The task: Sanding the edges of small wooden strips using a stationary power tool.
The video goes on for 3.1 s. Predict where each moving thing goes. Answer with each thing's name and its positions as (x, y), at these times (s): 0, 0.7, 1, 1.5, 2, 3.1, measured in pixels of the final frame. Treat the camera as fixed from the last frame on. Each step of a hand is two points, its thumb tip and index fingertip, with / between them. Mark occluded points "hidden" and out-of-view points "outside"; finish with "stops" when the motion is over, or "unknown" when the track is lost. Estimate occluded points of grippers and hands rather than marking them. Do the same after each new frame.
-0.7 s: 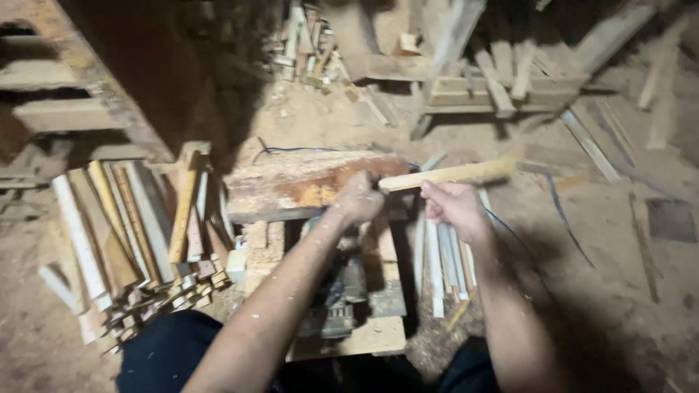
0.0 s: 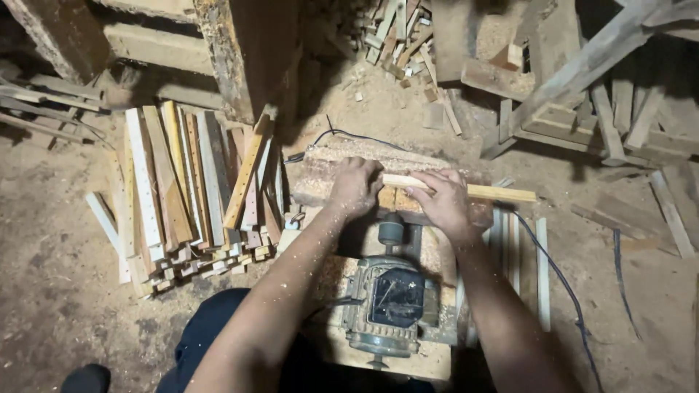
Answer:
pale yellow wooden strip: (454, 189) (458, 190) (458, 192) (447, 189) (446, 190) (426, 182)
right hand: (410, 192)/(413, 175) (409, 190)/(414, 178) (409, 192)/(414, 180) (416, 192)/(426, 178) (414, 193)/(425, 181) (416, 190)/(429, 173)

